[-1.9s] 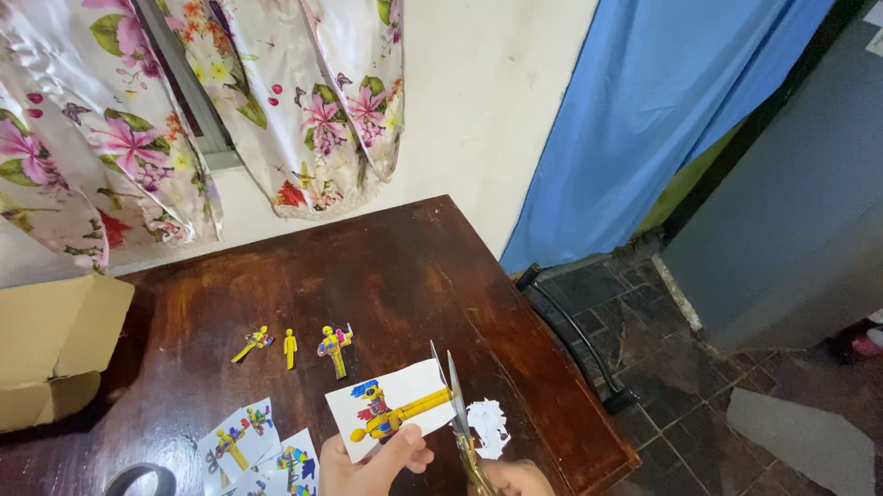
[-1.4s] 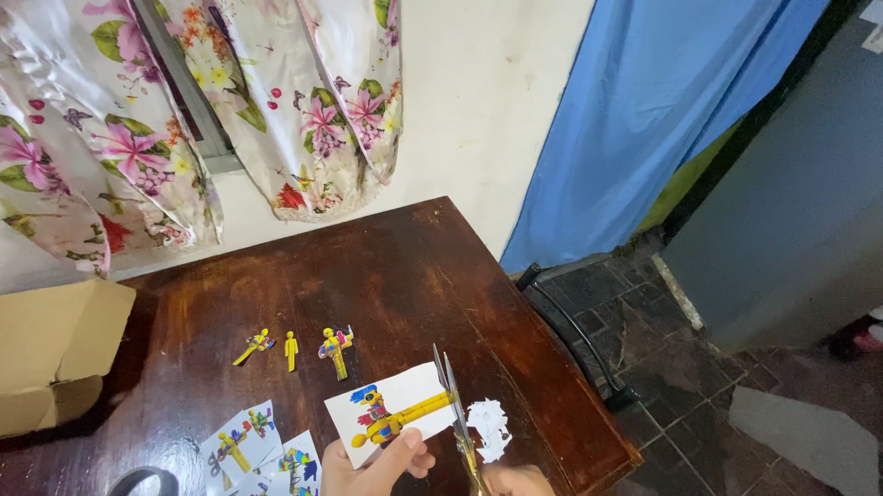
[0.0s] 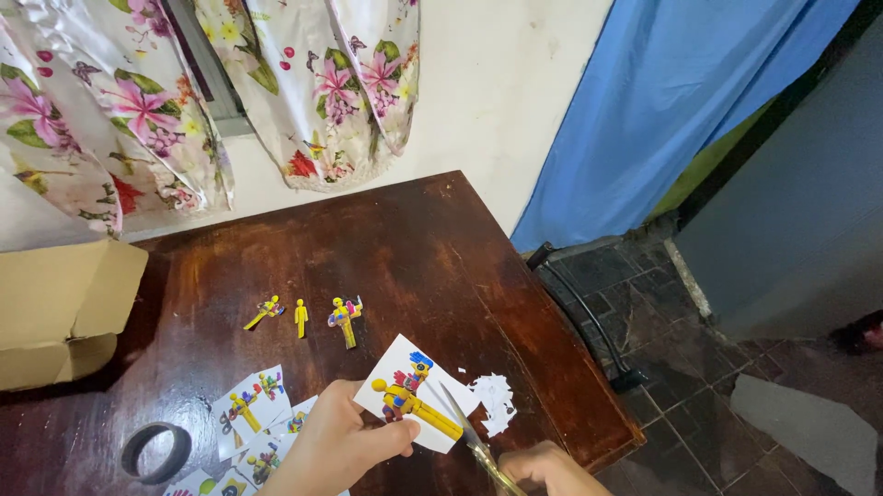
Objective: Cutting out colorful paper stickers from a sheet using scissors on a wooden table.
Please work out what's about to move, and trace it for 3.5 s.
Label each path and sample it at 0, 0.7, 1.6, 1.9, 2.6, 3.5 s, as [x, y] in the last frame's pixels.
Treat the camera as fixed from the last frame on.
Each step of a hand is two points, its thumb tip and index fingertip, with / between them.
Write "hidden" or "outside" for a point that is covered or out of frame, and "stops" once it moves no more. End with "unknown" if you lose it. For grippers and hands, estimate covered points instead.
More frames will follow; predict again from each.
gold-handled scissors: [475, 441] [472, 442] [465, 450] [466, 447] [463, 446] [458, 453]
left hand: [414, 428]/[424, 416] [409, 431]/[413, 427] [412, 419]/[419, 416] [411, 416]/[411, 415] [408, 416]/[408, 415] [398, 389]/[394, 399]
right hand: outside [498, 494]/outside outside outside [496, 495]/outside [488, 479]/[499, 486]

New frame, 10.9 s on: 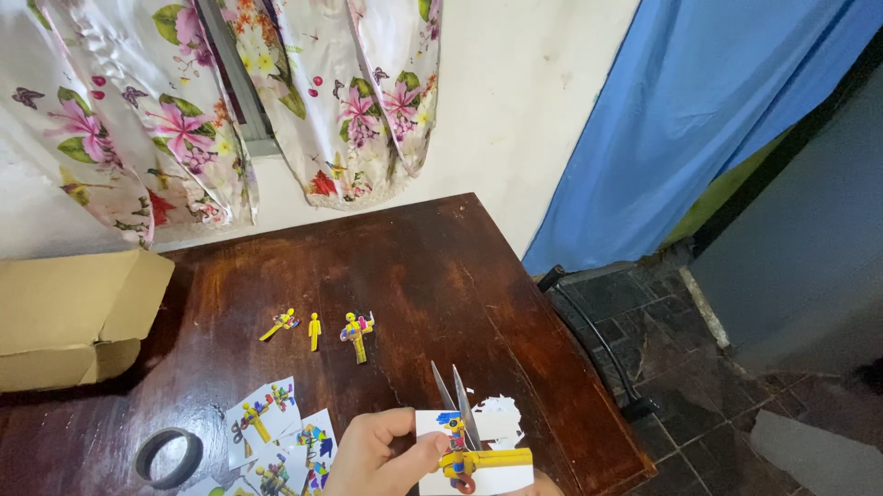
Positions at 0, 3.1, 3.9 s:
gold-handled scissors: [469, 434] [473, 459] [531, 383]
paper sticker with yellow figure and colorful hands: [466, 457] [426, 432] [470, 440]
left hand: [441, 441]/[447, 445] [431, 406]/[431, 417] [484, 431]/[478, 435]
right hand: [475, 473]/[470, 431] outside [505, 443]/[518, 440]

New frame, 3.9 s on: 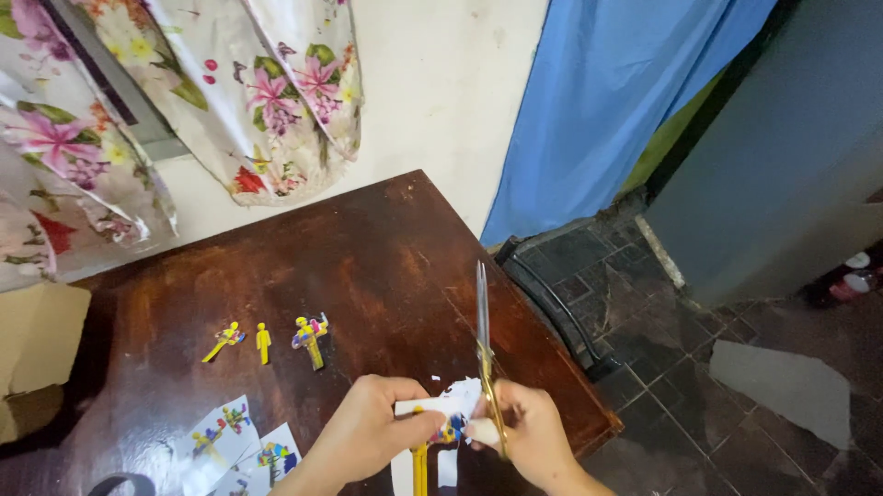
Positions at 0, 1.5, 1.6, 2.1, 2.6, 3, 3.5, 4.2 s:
gold-handled scissors: [486, 361] [452, 419] [448, 420] [452, 430] [454, 435] [453, 432] stops
paper sticker with yellow figure and colorful hands: [425, 434] [390, 398] [387, 401] [390, 406] [391, 407] [391, 406] [391, 404] [398, 402]
left hand: [438, 422]/[434, 427] [394, 419]/[402, 416] [390, 422]/[398, 421] [390, 432]/[399, 425] [391, 431]/[399, 428] [392, 429]/[398, 429] [390, 426]/[396, 426] [398, 427]/[403, 430]
right hand: [465, 426]/[478, 421] [480, 466]/[477, 471] [470, 472]/[472, 474] [479, 486]/[472, 489] [487, 492]/[480, 495] [484, 489]/[480, 491] [478, 484]/[470, 484] [478, 477]/[482, 483]

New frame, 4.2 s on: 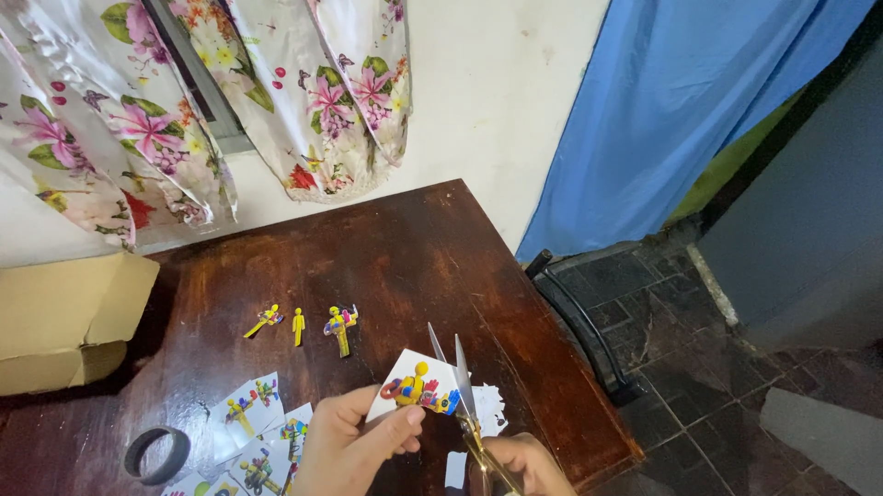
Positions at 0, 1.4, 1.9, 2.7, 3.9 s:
gold-handled scissors: [470, 424] [465, 434] [461, 435] [461, 433] [453, 444]
paper sticker with yellow figure and colorful hands: [417, 389] [407, 378] [422, 366] [436, 355] [453, 372]
left hand: [414, 411]/[419, 416] [400, 391]/[405, 386] [412, 373]/[420, 359] [421, 404]/[421, 409] [415, 404]/[413, 410]
right hand: [486, 473]/[490, 483] [476, 482]/[500, 492] [476, 487]/[501, 495] stops

